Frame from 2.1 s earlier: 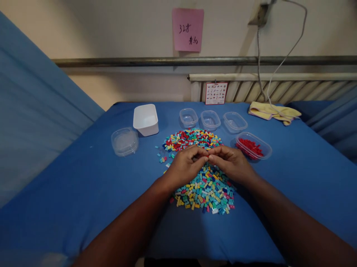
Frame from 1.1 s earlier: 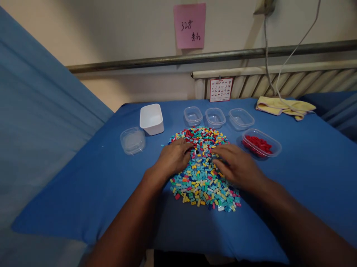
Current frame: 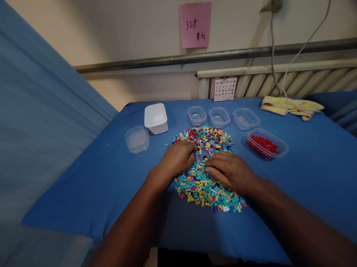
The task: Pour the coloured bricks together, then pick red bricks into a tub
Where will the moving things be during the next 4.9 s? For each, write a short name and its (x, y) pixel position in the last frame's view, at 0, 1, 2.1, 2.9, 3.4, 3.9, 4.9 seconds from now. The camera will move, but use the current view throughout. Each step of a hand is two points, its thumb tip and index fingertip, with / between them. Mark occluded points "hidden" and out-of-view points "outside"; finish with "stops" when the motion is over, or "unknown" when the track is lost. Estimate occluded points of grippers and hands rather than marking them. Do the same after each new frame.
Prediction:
small red brick: hidden hidden hidden (218, 156) (249, 137) hidden hidden
left hand: (192, 155)/(196, 156) (192, 144)/(194, 145) (189, 153)/(191, 155) (223, 157)/(218, 156) (188, 142)/(188, 144) (191, 149)/(189, 153) (198, 149)/(200, 149)
right hand: (207, 171)/(204, 169) (254, 138)/(250, 135) (229, 159)/(226, 160) (219, 162)/(217, 157) (250, 142)/(253, 139) (255, 141)/(255, 139) (215, 173)/(202, 169)

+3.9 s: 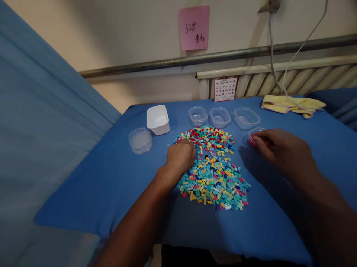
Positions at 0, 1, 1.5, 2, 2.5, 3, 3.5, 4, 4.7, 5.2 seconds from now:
small red brick: hidden hidden hidden hidden hidden (201, 141) (211, 149) hidden hidden hidden
left hand: (193, 149)/(191, 152) (199, 148)/(201, 148) (201, 153)/(206, 152) (199, 151)/(204, 151) (196, 144)/(200, 141) (202, 142)/(201, 142) (210, 149)/(210, 147) (209, 147)/(211, 141) (213, 154)/(219, 148) (204, 150)/(206, 150)
right hand: (255, 140)/(255, 137) (216, 172)/(204, 168) (214, 171)/(205, 168) (213, 153)/(210, 152) (210, 158)/(213, 163) (211, 154)/(208, 157) (211, 154)/(212, 151) (226, 146)/(222, 146) (224, 153)/(211, 143) (232, 149)/(225, 147)

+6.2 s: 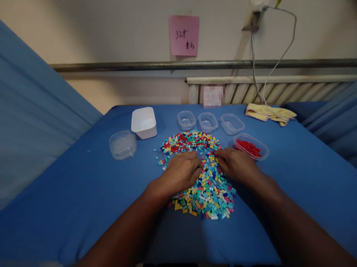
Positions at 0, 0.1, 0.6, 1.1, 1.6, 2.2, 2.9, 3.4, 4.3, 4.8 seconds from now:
small red brick: hidden hidden hidden hidden (196, 169) (204, 160) (206, 158) (207, 157) hidden hidden
left hand: (201, 169)/(200, 170) (199, 170)/(201, 170) (204, 170)/(203, 172) (197, 170)/(197, 172) (193, 168)/(196, 169) (204, 158)/(203, 162) (206, 157)/(205, 157) (207, 156)/(206, 160) (196, 154)/(200, 154) (195, 155)/(199, 156)
right hand: (220, 159)/(219, 162) (220, 159)/(217, 161) (219, 160)/(217, 161) (217, 161)/(216, 161) (213, 164)/(210, 165) (205, 164)/(205, 162) (206, 162)/(207, 161) (207, 160)/(207, 157) (223, 152)/(216, 151) (215, 156)/(212, 155)

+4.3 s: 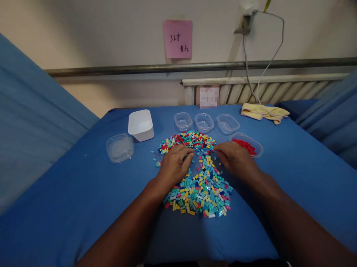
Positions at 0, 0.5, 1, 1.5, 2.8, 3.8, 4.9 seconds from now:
left hand: (193, 154)/(196, 154) (192, 156)/(196, 156) (193, 157)/(196, 156) (193, 157)/(196, 157) (168, 141)/(171, 140) (180, 153)/(183, 152) (197, 156)/(194, 158)
right hand: (219, 152)/(213, 151) (211, 156)/(208, 155) (211, 157)/(203, 155) (210, 154)/(209, 157) (215, 153)/(213, 155) (206, 159)/(201, 159) (201, 158)/(201, 156)

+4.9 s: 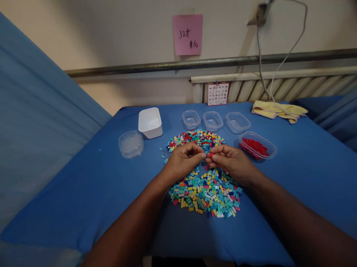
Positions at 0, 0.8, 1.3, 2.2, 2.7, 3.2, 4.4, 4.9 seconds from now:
left hand: (205, 154)/(203, 155) (209, 156)/(206, 152) (211, 155)/(208, 150) (185, 149)/(189, 146) (188, 149)/(188, 150) (194, 148)/(194, 154) (195, 151)/(196, 153) (201, 149)/(198, 149)
right hand: (210, 156)/(210, 154) (211, 157)/(208, 155) (213, 157)/(210, 156) (245, 144)/(241, 139) (200, 160)/(190, 150) (210, 171)/(201, 167) (227, 165)/(224, 169) (227, 163)/(219, 160)

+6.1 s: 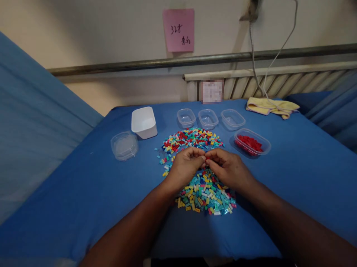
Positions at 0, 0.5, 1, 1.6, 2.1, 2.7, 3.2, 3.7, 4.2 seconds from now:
small red brick: (206, 159) (237, 137) hidden hidden hidden hidden hidden hidden hidden
left hand: (207, 158)/(205, 156) (206, 169)/(205, 170) (208, 166)/(209, 169) (189, 146)/(190, 138) (206, 154)/(200, 139) (212, 172)/(216, 160) (179, 152)/(186, 151) (174, 152)/(181, 150) (174, 156)/(182, 155)
right hand: (207, 161)/(203, 159) (236, 142)/(234, 138) (241, 140)/(238, 136) (213, 159)/(209, 159) (212, 156)/(208, 157) (214, 156)/(210, 155) (213, 157)/(211, 158) (213, 158)/(210, 159) (212, 160)/(208, 161)

